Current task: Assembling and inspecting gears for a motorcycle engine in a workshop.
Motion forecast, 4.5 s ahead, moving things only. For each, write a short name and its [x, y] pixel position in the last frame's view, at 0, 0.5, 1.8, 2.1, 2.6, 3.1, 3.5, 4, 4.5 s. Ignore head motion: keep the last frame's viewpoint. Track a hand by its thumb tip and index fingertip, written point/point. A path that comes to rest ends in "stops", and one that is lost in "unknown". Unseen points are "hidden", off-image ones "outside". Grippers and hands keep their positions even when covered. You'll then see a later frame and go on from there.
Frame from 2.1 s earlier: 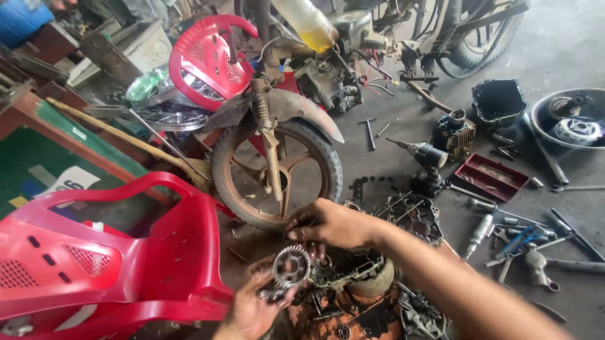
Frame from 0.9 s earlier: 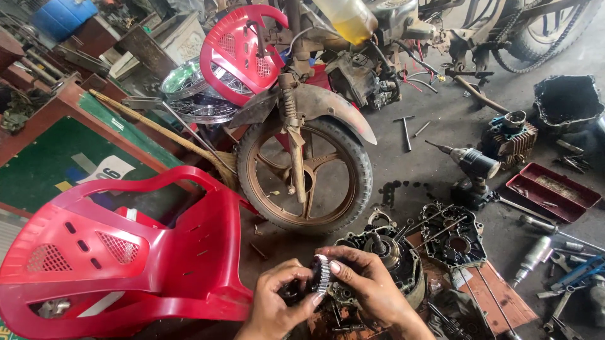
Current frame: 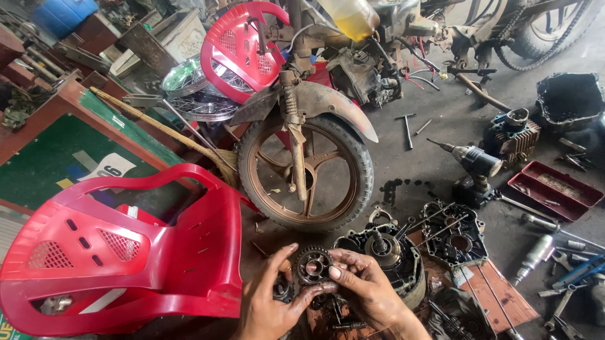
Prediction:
small steel gear: [283, 290] [282, 290] [289, 292] [292, 294] [287, 295] [287, 294] [285, 286] [277, 267] [277, 267]
left hand: [317, 286]/[291, 245] [314, 291]/[298, 253] [318, 291]/[308, 257] [318, 297]/[312, 259] [323, 297]/[299, 255] [319, 292]/[296, 255] [321, 290]/[293, 246] [262, 252]/[275, 245] [262, 257]/[278, 243]
right hand: [330, 269]/[317, 256] [330, 272]/[317, 259] [318, 288]/[310, 255] [326, 295]/[313, 255] [339, 282]/[319, 261] [335, 277]/[322, 257] [339, 273]/[324, 252] [337, 262]/[326, 243] [336, 262]/[325, 246]

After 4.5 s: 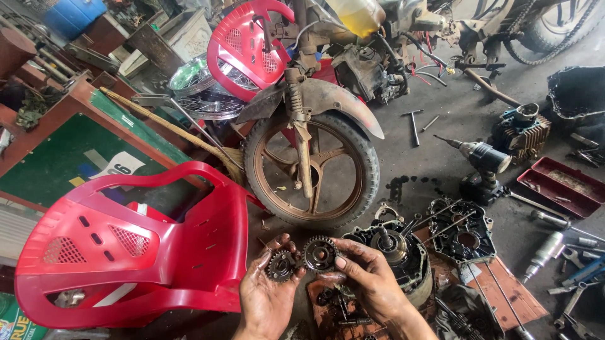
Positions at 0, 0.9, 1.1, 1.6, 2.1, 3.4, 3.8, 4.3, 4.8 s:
large steel gear: [320, 254] [325, 259] [325, 261] [326, 262] [325, 265] [306, 270] [321, 268] [329, 267] [328, 269]
small steel gear: [281, 265] [314, 261] [314, 263] [315, 264] [313, 267] [296, 269] [311, 267] [317, 269] [317, 270]
left hand: [266, 255]/[282, 241] [326, 285]/[306, 238] [327, 289]/[309, 240] [324, 287]/[311, 248] [318, 292]/[310, 249] [273, 259]/[289, 249] [308, 295]/[303, 247] [320, 294]/[312, 247] [316, 293]/[312, 249]
right hand: [340, 261]/[329, 244] [328, 277]/[326, 249] [329, 279]/[326, 252] [328, 280]/[327, 252] [328, 286]/[325, 249] [329, 269]/[319, 258] [336, 272]/[322, 253] [330, 291]/[326, 247] [327, 294]/[327, 248]

